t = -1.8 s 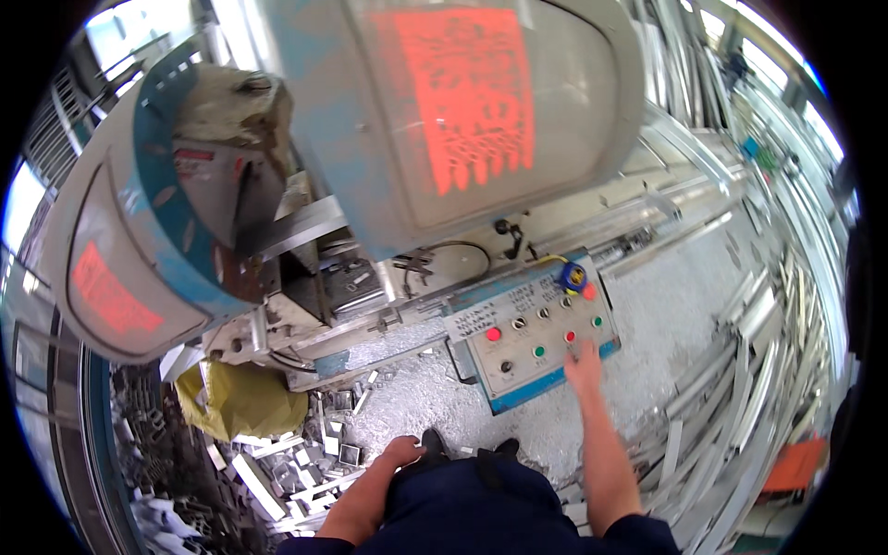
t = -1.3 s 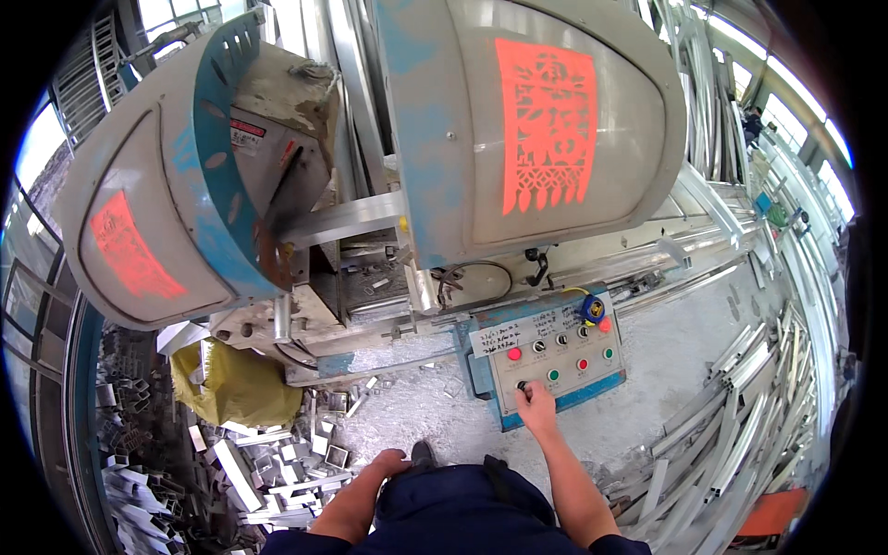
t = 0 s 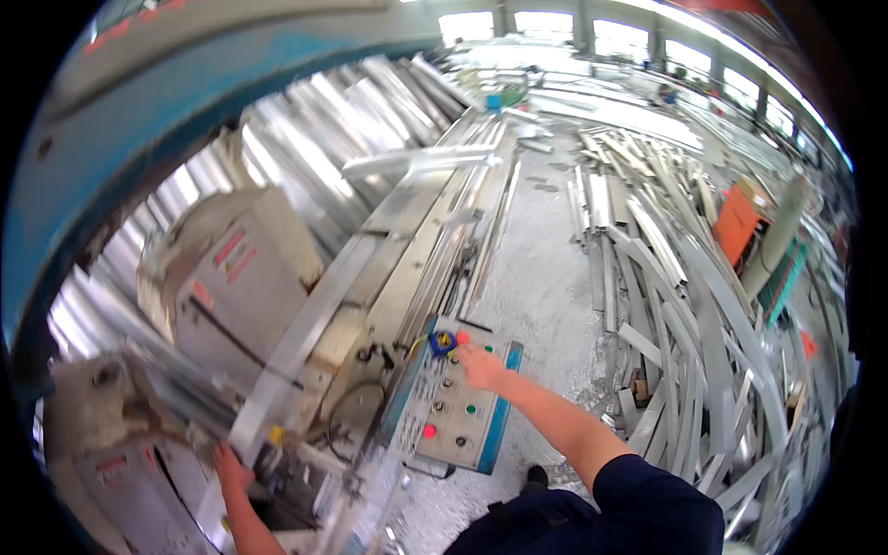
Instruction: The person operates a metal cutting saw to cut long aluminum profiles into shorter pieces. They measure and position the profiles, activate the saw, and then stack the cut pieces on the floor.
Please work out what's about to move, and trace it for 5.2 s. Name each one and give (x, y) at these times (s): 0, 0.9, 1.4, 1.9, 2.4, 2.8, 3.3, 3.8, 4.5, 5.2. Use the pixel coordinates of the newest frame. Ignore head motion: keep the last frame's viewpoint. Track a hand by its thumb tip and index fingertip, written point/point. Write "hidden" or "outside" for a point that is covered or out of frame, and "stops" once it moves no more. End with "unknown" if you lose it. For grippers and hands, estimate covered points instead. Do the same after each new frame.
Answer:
blue and yellow tape measure: (443, 341) (485, 386) (513, 441) (461, 491) (544, 441) (499, 447) (465, 480) (498, 444) (463, 466) (460, 464)
short mitred aluminum tube: (253, 423) (260, 413) (248, 433) (505, 434) (473, 432) (438, 444) (385, 473) (341, 541) outside outside
left hand: (245, 469)/(225, 442) (252, 477)/(222, 443) (241, 507)/(205, 462) (484, 529)/(460, 490) (459, 517)/(438, 471) (456, 507)/(430, 452) (442, 517)/(414, 462) outside/(250, 539) outside outside
right hand: (466, 371)/(455, 355) (482, 386)/(478, 386) (509, 450)/(495, 438) (470, 506)/(454, 480) (547, 454)/(536, 438) (492, 463)/(465, 444) (453, 497)/(432, 484) (498, 457)/(483, 443) (461, 473)/(448, 463) (457, 468)/(446, 459)

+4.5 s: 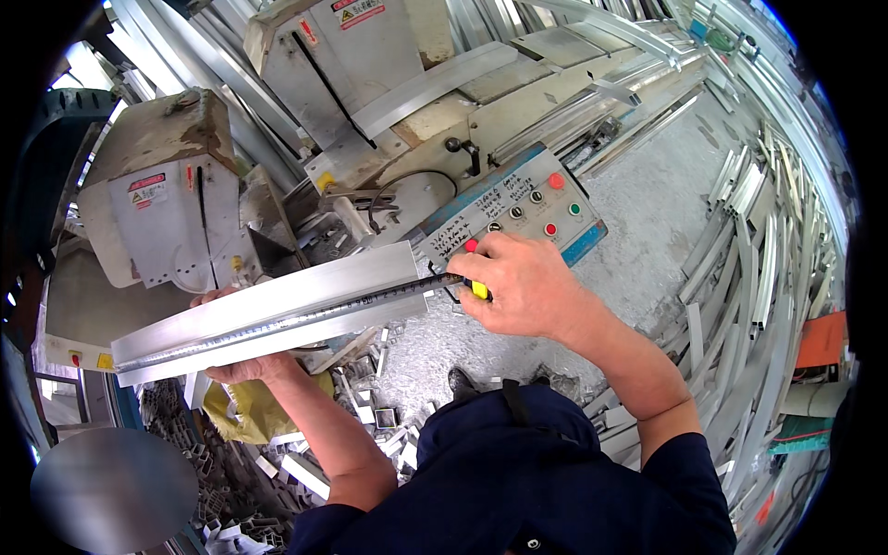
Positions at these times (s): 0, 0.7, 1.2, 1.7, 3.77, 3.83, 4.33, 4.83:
short mitred aluminum tube: (271, 316) (272, 309) (272, 310) (292, 309) (690, 97) (698, 99) (675, 36) (631, 28)
left hand: (212, 371)/(197, 309) (215, 364)/(199, 304) (215, 364)/(205, 301) (222, 355)/(212, 292) (645, 134)/(647, 117) (653, 129)/(660, 116) (643, 63)/(658, 61) (587, 50)/(592, 40)
right hand: (470, 290)/(464, 272) (469, 284)/(465, 267) (469, 289)/(465, 271) (481, 291)/(478, 273) (680, 147)/(667, 116) (692, 152)/(676, 123) (685, 101)/(671, 77) (632, 70)/(619, 61)

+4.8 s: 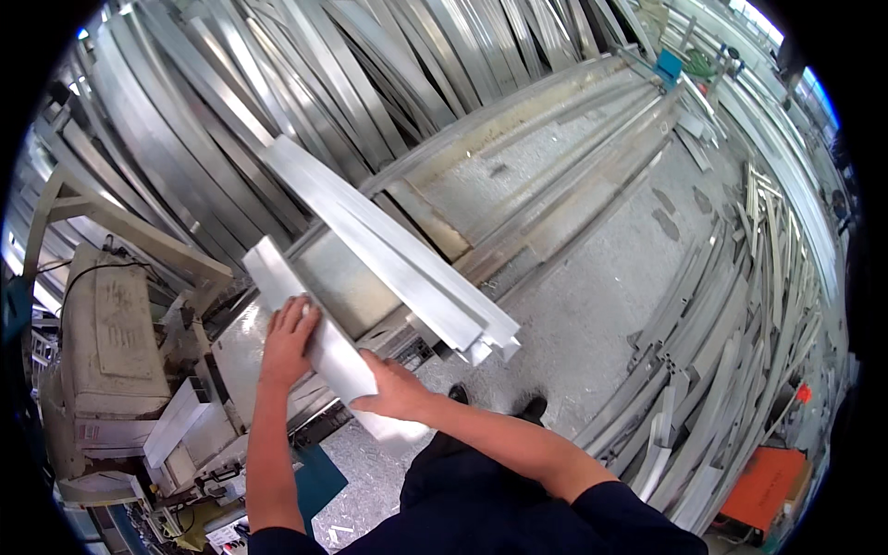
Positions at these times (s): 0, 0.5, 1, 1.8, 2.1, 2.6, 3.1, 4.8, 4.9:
short mitred aluminum tube: (395, 243) (442, 236) (638, 305) (623, 259) (643, 202) (647, 194) (664, 193) (646, 191) (641, 189)
short mitred aluminum tube: (420, 319) (421, 315) (422, 311) (451, 223) (575, 187) (663, 181) (683, 180) (642, 194) (636, 193)
left hand: (303, 343)/(315, 313) (410, 396)/(404, 394) (414, 334)/(413, 333) (491, 308)/(460, 302) (586, 330)/(569, 314) (619, 349)/(604, 316) (621, 349)/(608, 310) (607, 231)/(615, 243) (605, 235)/(614, 245)
right hand: (359, 405)/(367, 350) (555, 371)/(541, 301) (651, 365)/(651, 348) (641, 328)/(643, 303) (649, 258)/(646, 241) (660, 231)/(652, 212) (691, 206)/(675, 188) (673, 123)/(661, 120) (667, 121)/(654, 118)

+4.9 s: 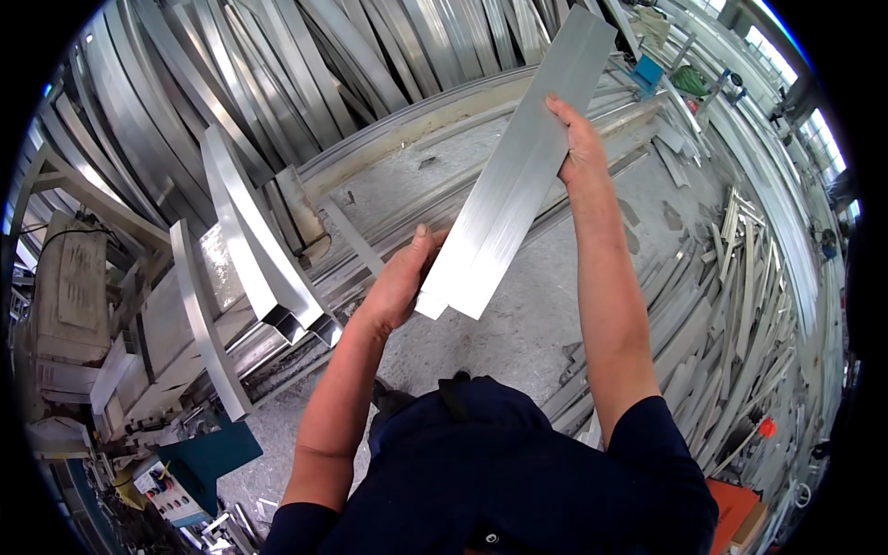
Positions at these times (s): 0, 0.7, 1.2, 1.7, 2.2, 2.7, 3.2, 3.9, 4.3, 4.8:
short mitred aluminum tube: (203, 322) (203, 322) (164, 330) (197, 332) (138, 215) (391, 230) (358, 235) stops
short mitred aluminum tube: (524, 178) (388, 167) (185, 316) (204, 323) (172, 191) (420, 203) (394, 223) stops
short mitred aluminum tube: (494, 178) (380, 180) (196, 320) (215, 328) (165, 213) (408, 227) (374, 227) stops
bunch of longer aluminum tubes: (257, 247) (257, 247) (257, 247) (257, 247) (257, 247) (257, 247) (257, 247) (257, 247) (247, 232) (274, 234)
left hand: (423, 222)/(463, 236) (426, 314)/(363, 249) (214, 400)/(202, 384) (229, 381)/(222, 368) (204, 314)/(182, 287) (412, 227)/(397, 228) (238, 145)/(223, 125) (168, 226)/(159, 201) (238, 344)/(217, 341) (272, 358)/(270, 339)
right hand: (552, 96)/(544, 96) (356, 102)/(363, 104) (204, 374)/(207, 355) (214, 375)/(218, 343) (210, 331)/(231, 219) (423, 221)/(420, 214) (401, 249)/(403, 247) (259, 303)/(284, 270) (242, 289)/(267, 288) (282, 294)/(288, 273)

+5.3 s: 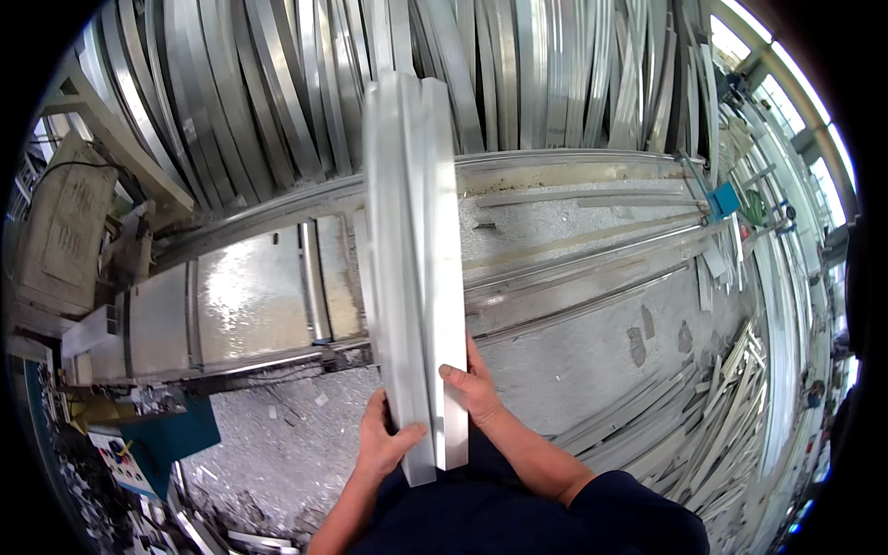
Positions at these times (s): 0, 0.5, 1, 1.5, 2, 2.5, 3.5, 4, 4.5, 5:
bunch of longer aluminum tubes: (416, 271) (480, 301) (479, 304) (475, 310) (477, 309) (483, 310) (488, 309) (485, 306) (485, 255) (476, 244)
left hand: (423, 425)/(405, 392) (514, 393)/(484, 384) (511, 389)/(474, 386) (505, 399)/(467, 378) (515, 394)/(489, 372) (516, 385)/(489, 370) (405, 346)/(384, 330) (499, 334)/(480, 331) (498, 288)/(490, 282) (449, 294)/(435, 271)
right hand: (441, 368)/(450, 318) (515, 355)/(511, 326) (521, 362)/(513, 334) (512, 359)/(508, 337) (503, 356)/(502, 341) (513, 349)/(511, 343) (516, 353)/(513, 329) (510, 349)/(508, 329) (508, 303)/(505, 284) (476, 265)/(502, 236)

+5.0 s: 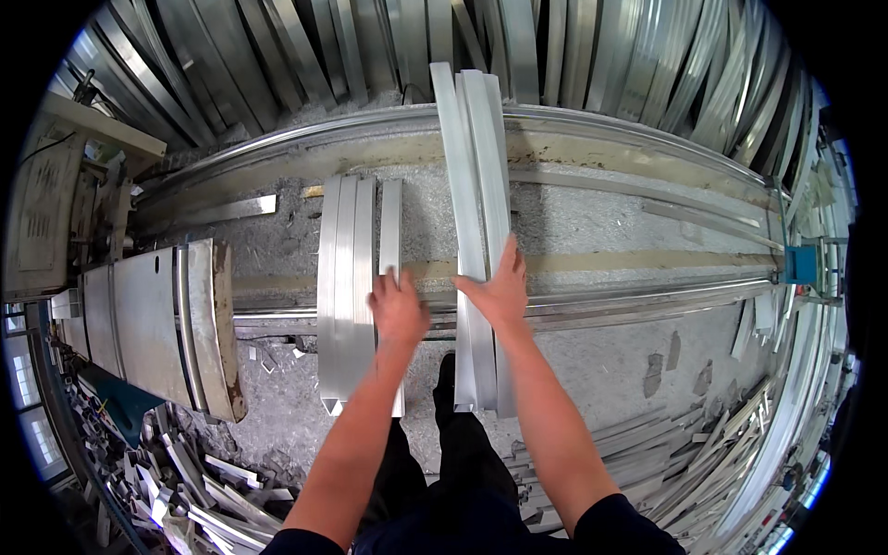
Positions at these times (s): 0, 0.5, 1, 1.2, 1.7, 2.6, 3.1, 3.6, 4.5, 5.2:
short mitred aluminum tube: (344, 291) (344, 291) (344, 291) (344, 291) (351, 297) (411, 228) (429, 227) (441, 223) stops
short mitred aluminum tube: (390, 284) (403, 279) (433, 218) (444, 218) (444, 218) (444, 218) (449, 218) (460, 217) stops
short mitred aluminum tube: (364, 289) (364, 289) (364, 289) (364, 289) (372, 295) (428, 227) (439, 225) (451, 223) stops
short mitred aluminum tube: (327, 291) (327, 291) (327, 291) (327, 291) (333, 294) (382, 224) (415, 225) (425, 221) stops
bunch of longer aluminum tubes: (480, 239) (480, 224) (477, 215) (483, 219) (480, 215) (473, 213) (472, 211) (476, 217) (483, 245) (485, 227)
left hand: (422, 306)/(408, 271) (416, 285)/(395, 252) (445, 217)/(427, 192) (391, 251)/(357, 217) (378, 277)/(343, 238) (398, 226)/(385, 208) (430, 215)/(404, 209) (449, 221)/(423, 206) (444, 248)/(422, 228) (446, 263)/(423, 245)
right hand: (464, 280)/(516, 241) (464, 280)/(507, 242) (463, 276)/(507, 240) (470, 277)/(513, 243) (470, 277)/(512, 242) (465, 279)/(507, 244) (466, 271)/(509, 244) (470, 262)/(521, 249) (547, 399)/(535, 396) (532, 381)/(516, 379)

